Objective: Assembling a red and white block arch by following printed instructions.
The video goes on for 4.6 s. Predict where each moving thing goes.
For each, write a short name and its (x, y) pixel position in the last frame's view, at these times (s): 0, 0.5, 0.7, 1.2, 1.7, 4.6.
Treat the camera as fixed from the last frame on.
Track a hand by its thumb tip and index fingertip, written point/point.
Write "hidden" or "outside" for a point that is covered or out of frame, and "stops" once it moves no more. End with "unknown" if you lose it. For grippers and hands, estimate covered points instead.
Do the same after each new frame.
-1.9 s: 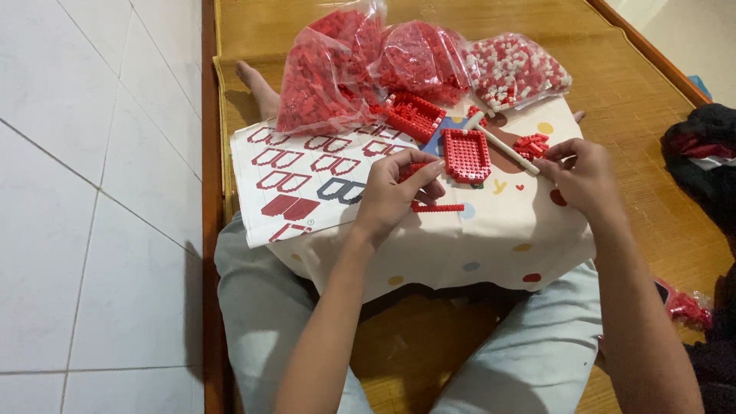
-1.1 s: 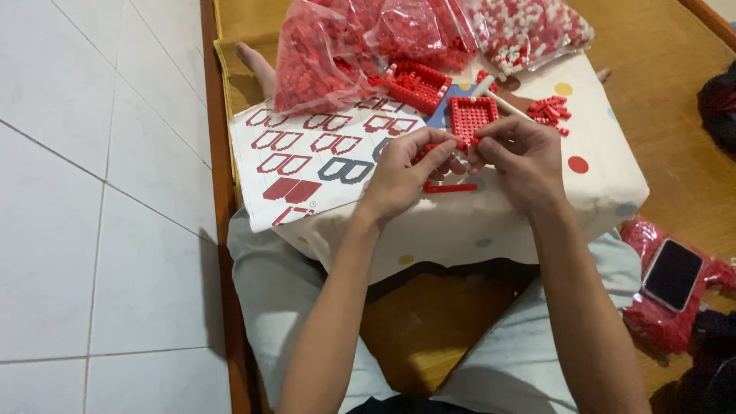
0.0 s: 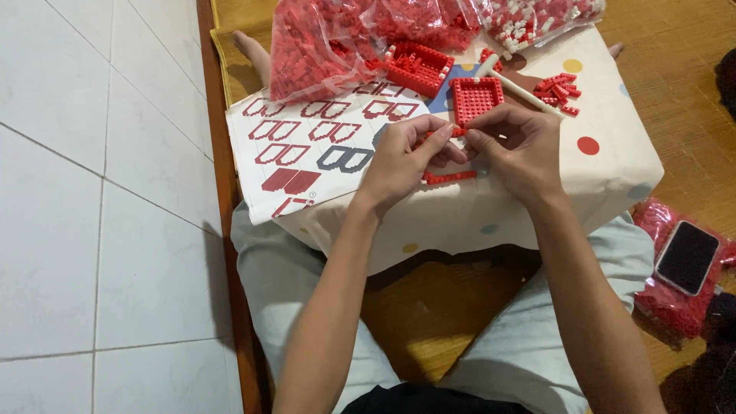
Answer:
red and white block arch: (436, 159) (433, 155) (442, 141) (455, 123) (450, 127) (577, 254)
left hand: (453, 128)/(466, 139) (452, 113)/(470, 129) (446, 110)/(457, 115) (448, 116)/(451, 107) (448, 126)/(446, 104) (286, 196)/(251, 180)
right hand: (466, 128)/(470, 122) (479, 121)/(483, 113) (486, 120)/(496, 112) (513, 105)/(519, 101) (497, 108)/(504, 103) (570, 174)/(561, 184)

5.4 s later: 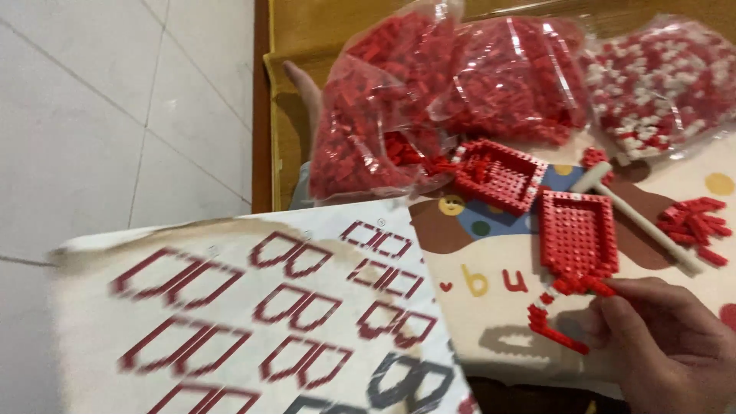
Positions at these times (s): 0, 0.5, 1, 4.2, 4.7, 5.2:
red and white block arch: (560, 301) (583, 294) (577, 288) (529, 292) (518, 310) (518, 327)
printed instruction sheet: (265, 334) (383, 226) (417, 247) (404, 237) stops
left hand: (235, 321)/(220, 345) (271, 277)/(275, 276) (299, 292)/(302, 288) (531, 306)/(549, 288) (548, 302)/(545, 301) (544, 295)/(547, 303)
right hand: (607, 295)/(610, 286) (639, 297)/(637, 278) (631, 290)/(618, 275) unknown

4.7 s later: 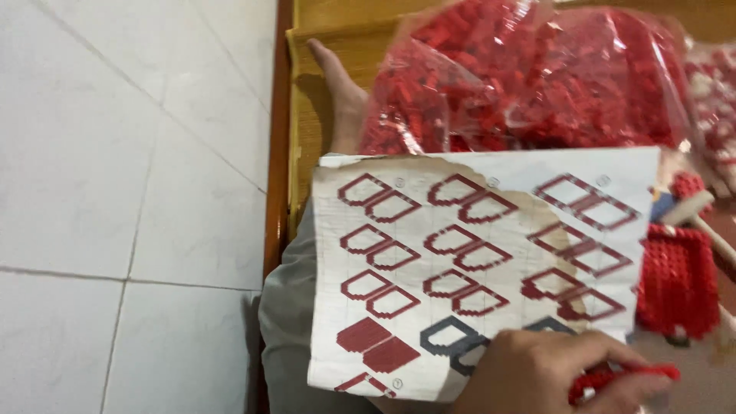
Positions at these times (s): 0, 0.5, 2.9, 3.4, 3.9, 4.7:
red and white block arch: (609, 380) (620, 409) (603, 395) (604, 388) (592, 390) (614, 381)
left hand: (659, 380)/(647, 372) (666, 378)/(656, 379) (644, 386)/(638, 370) (640, 379)/(644, 362) (627, 365)/(634, 355) (640, 367)/(646, 353)

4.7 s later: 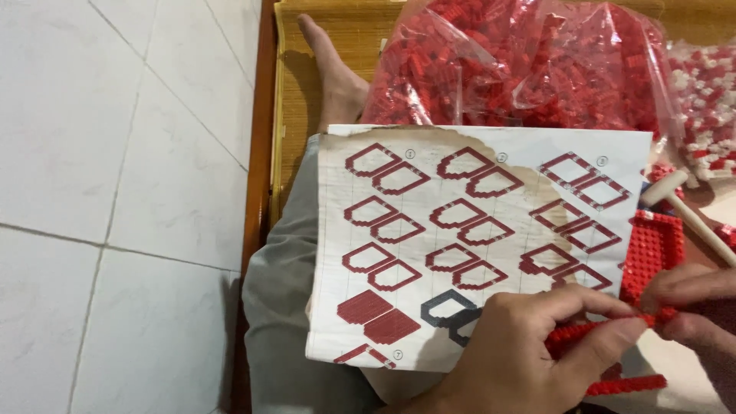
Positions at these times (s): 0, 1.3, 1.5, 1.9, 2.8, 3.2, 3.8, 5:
red and white block arch: (592, 351) (573, 339) (574, 338) (563, 333) (584, 352) (580, 348) (585, 348) (558, 337)
small white plastic hammer: (692, 219) (692, 219) (692, 219) (692, 219) (692, 219) (692, 219) (692, 219) (703, 195)
tiny red brick: (665, 314) (633, 317) (629, 315) (619, 307) hidden hidden hidden hidden
left hand: (633, 328)/(632, 319) (626, 315)/(631, 307) (625, 315)/(627, 307) (619, 310)/(616, 302) (623, 330)/(629, 331) (623, 331)/(634, 326) (627, 331)/(629, 324) (612, 312)/(612, 321)
right hand: (665, 324)/(660, 297) (640, 333)/(639, 309) (638, 327)/(637, 306) (625, 319)/(623, 304) (635, 332)/(614, 327) (639, 332)/(626, 335) (650, 336)/(664, 348) (673, 214)/(672, 207)

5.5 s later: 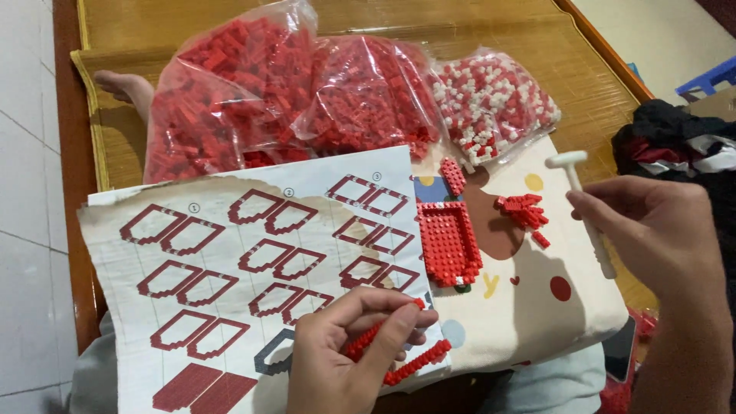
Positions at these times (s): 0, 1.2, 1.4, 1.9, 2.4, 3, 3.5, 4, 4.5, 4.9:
small white plastic hammer: (584, 207) hidden hidden (495, 231) stops
tiny red brick: hidden hidden hidden hidden hidden hidden hidden (476, 207) (458, 304) (443, 313)
left hand: (411, 306)/(420, 311) (414, 309)/(421, 312) (420, 313)/(422, 315) (413, 320)/(420, 320) (411, 322)/(419, 319) (410, 317)/(417, 317) (412, 317)/(420, 319) (411, 312)/(419, 312) (406, 307)/(421, 290) (415, 312)/(427, 300)
right hand: (571, 196)/(573, 196) (424, 154)/(427, 142) (432, 153)/(404, 111) (427, 143)/(429, 145) (433, 159)/(432, 142) (432, 166)/(438, 157) (424, 158)/(429, 151) (468, 213)/(473, 208) (449, 318)/(469, 310) (447, 327)/(446, 300)

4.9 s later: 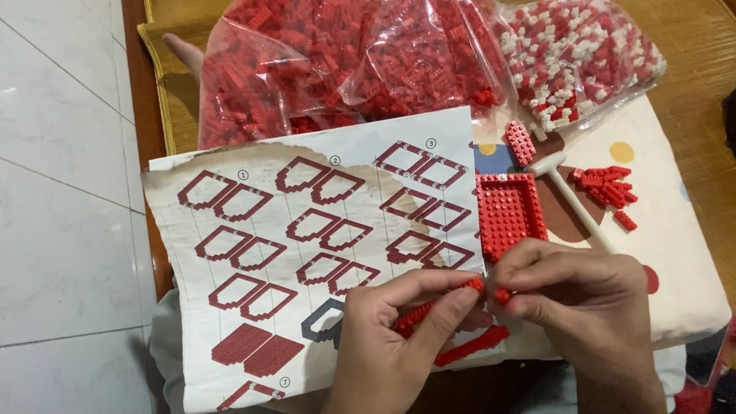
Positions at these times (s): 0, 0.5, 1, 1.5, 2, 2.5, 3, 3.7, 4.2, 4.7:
tiny red brick: (503, 296) (492, 286) (491, 285) (487, 283) (487, 283) (487, 283) (488, 285) stops
right hand: (507, 312)/(507, 282) (500, 299)/(500, 276) (500, 299)/(499, 276) (497, 296)/(500, 273) (493, 297)/(499, 275) (490, 295)/(497, 275) (490, 297)/(500, 280) (495, 293)/(504, 274) (500, 297)/(504, 278) (495, 289)/(504, 273)

